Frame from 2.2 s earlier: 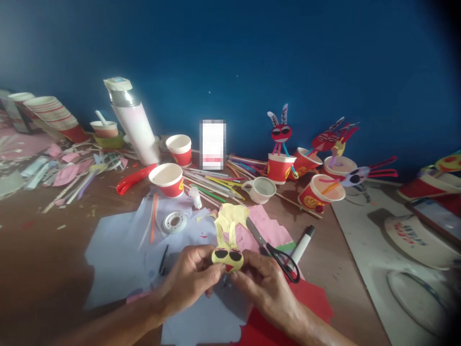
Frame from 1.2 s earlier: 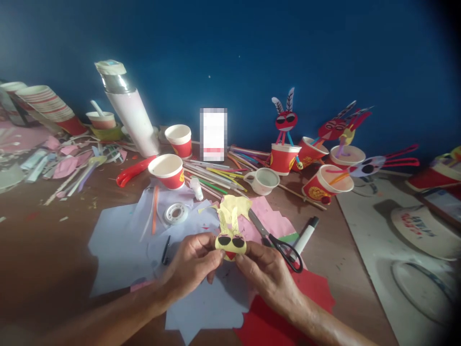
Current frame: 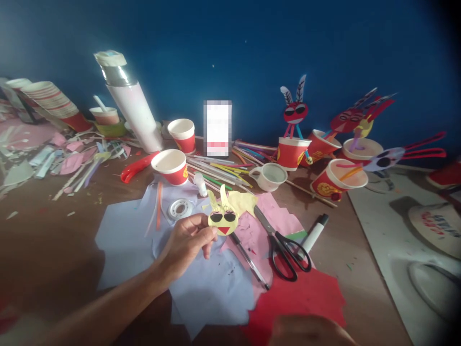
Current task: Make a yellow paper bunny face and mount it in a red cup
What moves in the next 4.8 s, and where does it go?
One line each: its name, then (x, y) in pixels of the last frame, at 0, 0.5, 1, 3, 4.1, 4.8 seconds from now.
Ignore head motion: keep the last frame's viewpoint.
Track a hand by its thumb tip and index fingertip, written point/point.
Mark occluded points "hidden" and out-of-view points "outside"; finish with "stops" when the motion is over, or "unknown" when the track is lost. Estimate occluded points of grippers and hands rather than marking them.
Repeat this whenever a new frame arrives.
yellow paper bunny face: (223, 221) (227, 220) (230, 227) (254, 210) (246, 216) (243, 219)
small yellow paper scrap: hidden hidden hidden hidden (213, 224) (203, 239)
left hand: (218, 228)/(215, 239) (218, 231)/(215, 241) (223, 232)/(217, 245) (207, 230)/(212, 233) (209, 225)/(211, 224) (190, 235)/(190, 245)

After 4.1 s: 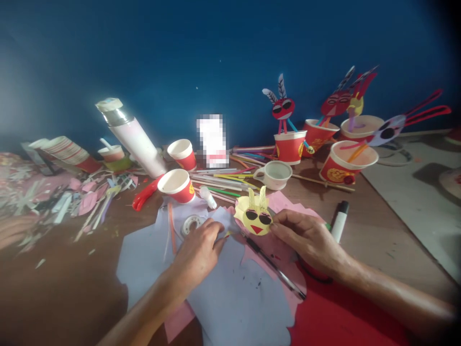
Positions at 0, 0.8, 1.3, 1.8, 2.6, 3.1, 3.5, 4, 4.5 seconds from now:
yellow paper bunny face: (257, 220) (255, 223) (256, 226) (254, 231) (243, 253) (242, 260) (239, 262) stops
small yellow paper scrap: (227, 235) (218, 253) hidden hidden hidden hidden hidden hidden hidden
left hand: (223, 237)/(224, 236) (205, 252)/(207, 262) unknown
right hand: (271, 225)/(274, 235) (269, 229)/(272, 241) (266, 229)/(270, 240) (264, 235)/(271, 248) (259, 251)/(264, 260) (258, 258)/(262, 267) (254, 260)/(260, 268) (251, 265)/(258, 276) (251, 261)/(260, 272)

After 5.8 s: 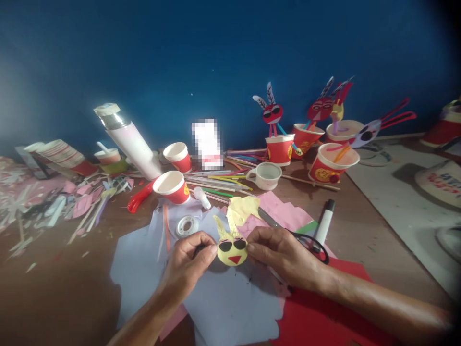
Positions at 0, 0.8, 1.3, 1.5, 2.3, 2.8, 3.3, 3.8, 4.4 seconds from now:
yellow paper bunny face: (233, 250) (232, 249) (225, 245) (224, 245) (217, 249) stops
bundle of orange and white straws: (166, 228) (166, 228) (166, 228) (166, 228) (166, 228) (166, 228) (166, 228) (166, 228) (142, 247)
black pen cap: hidden hidden hidden hidden hidden (207, 249) (227, 264) (235, 300) (235, 300)
left hand: (215, 243)/(210, 256) (216, 245)/(211, 256) (213, 238)/(209, 248) (215, 243)/(214, 250) (204, 242)/(196, 260) (203, 227)/(225, 228) (229, 276)/(247, 248) (164, 211)/(154, 227) (155, 226)/(149, 234)
right hand: (246, 247)/(251, 259) (248, 248)/(252, 261) (252, 240)/(253, 253) (254, 241)/(256, 254) (255, 243)/(256, 257) (247, 283)/(248, 290) (249, 278)/(235, 278) (245, 298)/(257, 306) (251, 302)/(261, 311)

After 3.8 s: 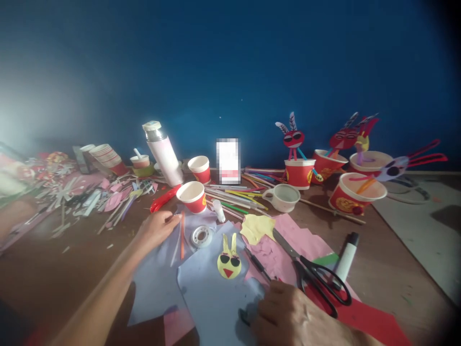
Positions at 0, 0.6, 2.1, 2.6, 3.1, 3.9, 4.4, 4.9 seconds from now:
bundle of orange and white straws: (181, 237) (163, 248) (249, 328) (237, 316) (230, 318) (171, 317) (183, 311) (188, 299)
left hand: (183, 217)/(173, 230) (175, 230)/(168, 237) unknown
right hand: (256, 323)/(267, 335) (261, 328)/(271, 341) (256, 314)/(255, 327) (255, 299)/(258, 305) (253, 296)/(264, 304) (250, 259)/(250, 271) (236, 266)/(238, 259) (233, 270)/(239, 260)

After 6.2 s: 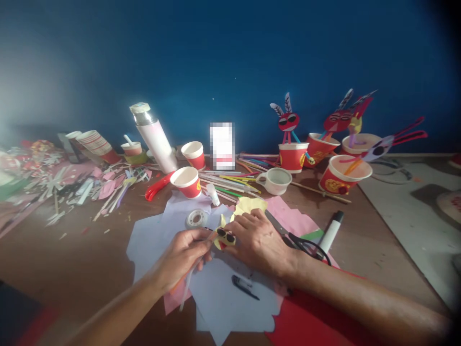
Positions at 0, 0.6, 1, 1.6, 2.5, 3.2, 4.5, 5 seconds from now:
yellow paper bunny face: (225, 238) (237, 210) (243, 203) (269, 174) (236, 209) (235, 212) (224, 208) (222, 206)
bundle of orange and white straws: (189, 274) (204, 243) (210, 241) (215, 249) (217, 257) (217, 257) (215, 252) (213, 250)
left hand: (214, 241)/(218, 241) (220, 219)/(224, 216) (227, 215)/(228, 213) (235, 218)/(235, 218) (236, 227)/(242, 223) (238, 225)/(241, 224) (228, 219)/(230, 220) (226, 217)/(228, 221)
right hand: (224, 243)/(227, 233) (243, 195)/(242, 208) (247, 193)/(249, 205) (274, 167)/(276, 179) (240, 199)/(241, 206) (238, 202)/(241, 210) (246, 189)/(238, 213) (235, 208)/(235, 220)

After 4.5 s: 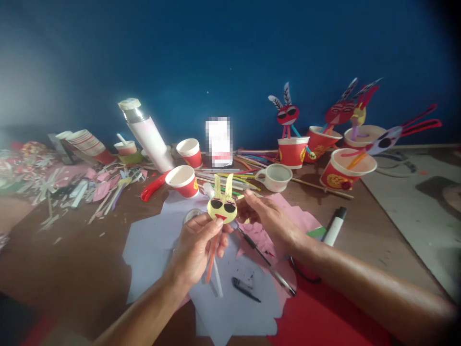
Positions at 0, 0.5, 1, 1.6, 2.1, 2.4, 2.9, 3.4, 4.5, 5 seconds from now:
left hand: (226, 220)/(229, 221) (223, 218)/(226, 222) (225, 220)/(229, 226) (226, 219)/(228, 225) (220, 218)/(223, 222) (226, 219)/(229, 224) (226, 218)/(228, 224) (227, 220)/(227, 226) (228, 220)/(233, 226) (227, 222)/(223, 212)
right hand: (245, 188)/(236, 213) (233, 209)/(234, 221) (228, 216)/(235, 226) (229, 217)/(231, 229) (230, 214)/(231, 228) (229, 221)/(239, 231) (228, 221)/(231, 231) (232, 216)/(233, 228) (228, 217)/(227, 220) (228, 217)/(229, 222)

